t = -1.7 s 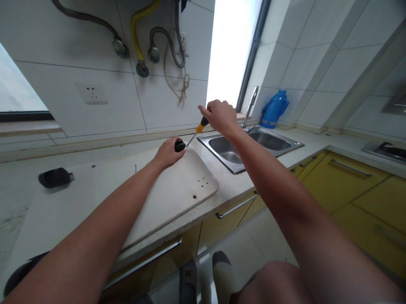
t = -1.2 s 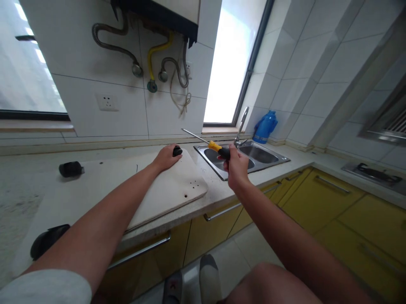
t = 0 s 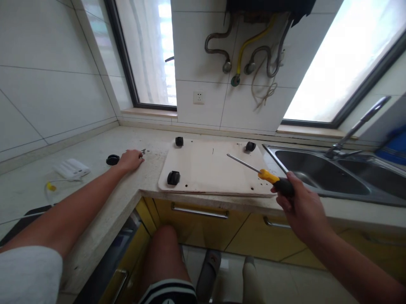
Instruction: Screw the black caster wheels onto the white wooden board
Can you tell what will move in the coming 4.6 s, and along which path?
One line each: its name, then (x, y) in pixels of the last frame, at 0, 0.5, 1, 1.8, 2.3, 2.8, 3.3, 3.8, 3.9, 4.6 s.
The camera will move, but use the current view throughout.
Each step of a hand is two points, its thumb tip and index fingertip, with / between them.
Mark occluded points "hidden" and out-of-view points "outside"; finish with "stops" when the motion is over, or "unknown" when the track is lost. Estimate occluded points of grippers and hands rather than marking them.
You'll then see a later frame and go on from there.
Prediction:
yellow and black screwdriver: (266, 176) (256, 183) (232, 171) (227, 174) (223, 174) (240, 169) (287, 155) (299, 163) (288, 165) (268, 161)
black caster wheel: (112, 160) (112, 160) (112, 160) (112, 160) (112, 160) (119, 158) (223, 153) (268, 180) (265, 178) (243, 168)
white wooden board: (214, 166) (214, 166) (214, 166) (214, 166) (214, 166) (214, 166) (214, 166) (214, 166) (214, 166) (206, 157)
small black screw: hidden (149, 152) (188, 158) (189, 165) (187, 161) (202, 150) (255, 120) (281, 127) (268, 132) (244, 134)
left hand: (145, 160)/(143, 159) (151, 149)/(151, 149) (190, 159)/(188, 157) (189, 164)/(191, 165) (187, 159)/(191, 153) (134, 153)/(118, 158) (210, 155)/(207, 146) (250, 183)/(259, 177) (248, 182)/(256, 175) (229, 173)/(235, 164)
right hand: (283, 169)/(281, 182) (271, 171)/(262, 181) (253, 171)/(246, 169) (243, 178)/(242, 170) (238, 177)/(235, 173) (257, 173)/(252, 170) (315, 166)/(302, 163) (323, 176)/(307, 175) (310, 173)/(296, 173) (289, 167)/(278, 167)

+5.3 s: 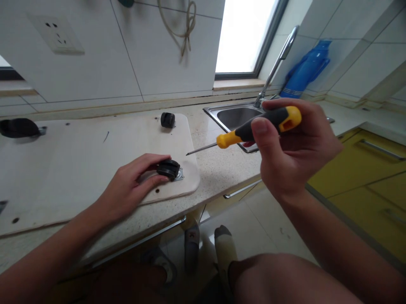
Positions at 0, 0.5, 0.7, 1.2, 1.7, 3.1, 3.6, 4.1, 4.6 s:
yellow and black screwdriver: (238, 136) (220, 145) (216, 146) (192, 136) (185, 131) (187, 141) (183, 142) (179, 135) (180, 145)
small black screw: (188, 154) (181, 168) (180, 168) (180, 175) (180, 173) hidden hidden hidden hidden
right hand: (252, 121)/(265, 105) (227, 129)/(237, 111) (221, 132)/(230, 114) (171, 142)/(183, 123) (171, 129)/(172, 113) (164, 133)/(180, 108) (158, 125)/(167, 110) (168, 143)/(166, 119) (162, 151)/(172, 133)

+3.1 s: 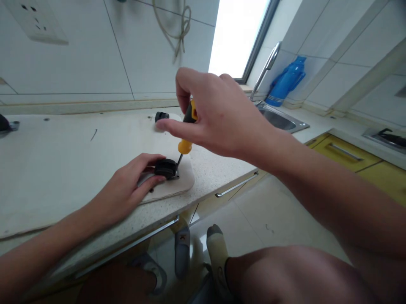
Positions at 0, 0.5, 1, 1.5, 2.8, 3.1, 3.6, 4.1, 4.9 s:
yellow and black screwdriver: (187, 139) (184, 139) (180, 133) (182, 142) hidden (178, 141) (182, 137) (181, 138) (210, 129)
right hand: (165, 130)/(181, 107) (161, 122)/(170, 108) (169, 140)/(167, 117) (164, 147)/(173, 131) unknown

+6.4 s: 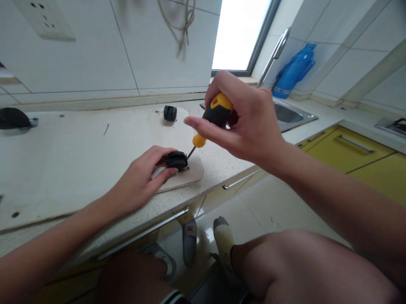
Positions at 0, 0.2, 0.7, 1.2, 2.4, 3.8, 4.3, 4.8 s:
yellow and black screwdriver: (205, 130) (202, 126) (213, 134) (227, 130) (206, 131) (239, 140) (146, 143) (144, 156)
black caster wheel: (177, 160) (177, 160) (176, 162) (178, 163) (196, 149) (207, 152) stops
white wooden board: (95, 160) (95, 160) (95, 160) (95, 160) (110, 160) (138, 165) stops
black caster wheel: (15, 119) (15, 119) (15, 119) (15, 119) outside outside stops
left hand: (177, 168)/(180, 155) (177, 168)/(179, 155) (178, 168)/(179, 156) (118, 143)/(118, 129) outside outside outside unknown
right hand: (186, 124)/(205, 108) (185, 129)/(193, 110) (197, 110)/(222, 112) (280, 106)/(235, 126) (225, 126)/(212, 139) (251, 138)/(238, 150) (160, 143)/(165, 138) (162, 159)/(157, 155)

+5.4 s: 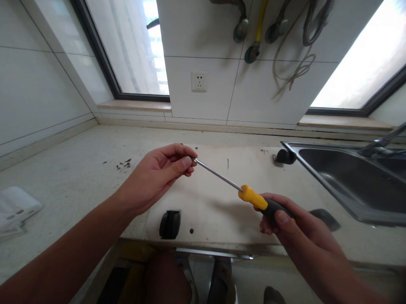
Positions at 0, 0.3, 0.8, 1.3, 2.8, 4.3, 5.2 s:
yellow and black screwdriver: (251, 197) (249, 198) (251, 201) (250, 205) (260, 194) (257, 195) (215, 155)
black caster wheel: (181, 148) (181, 148) (181, 148) (181, 148) (178, 149) (174, 146) (173, 148)
small black screw: (193, 160) (193, 160) (195, 163) (196, 164) (216, 154) (214, 159) (178, 156)
left hand: (202, 160)/(197, 156) (199, 160)/(197, 157) (205, 162)/(198, 159) (204, 162)/(198, 162) (185, 157)/(181, 142) (177, 152)/(176, 138) (175, 151)/(177, 138)
right hand: (273, 209)/(258, 199) (271, 211)/(257, 201) (278, 208)/(255, 210) (276, 215)/(257, 210) (282, 198)/(266, 208) (275, 199)/(265, 208) (221, 155)/(225, 151)

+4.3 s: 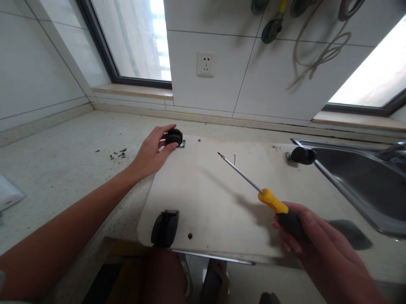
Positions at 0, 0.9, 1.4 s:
yellow and black screwdriver: (270, 199) (222, 149) (222, 145)
small black screw: (219, 154) (177, 148) (178, 147)
right hand: (297, 208)/(277, 214) (230, 149)/(233, 145) (226, 145)/(232, 141)

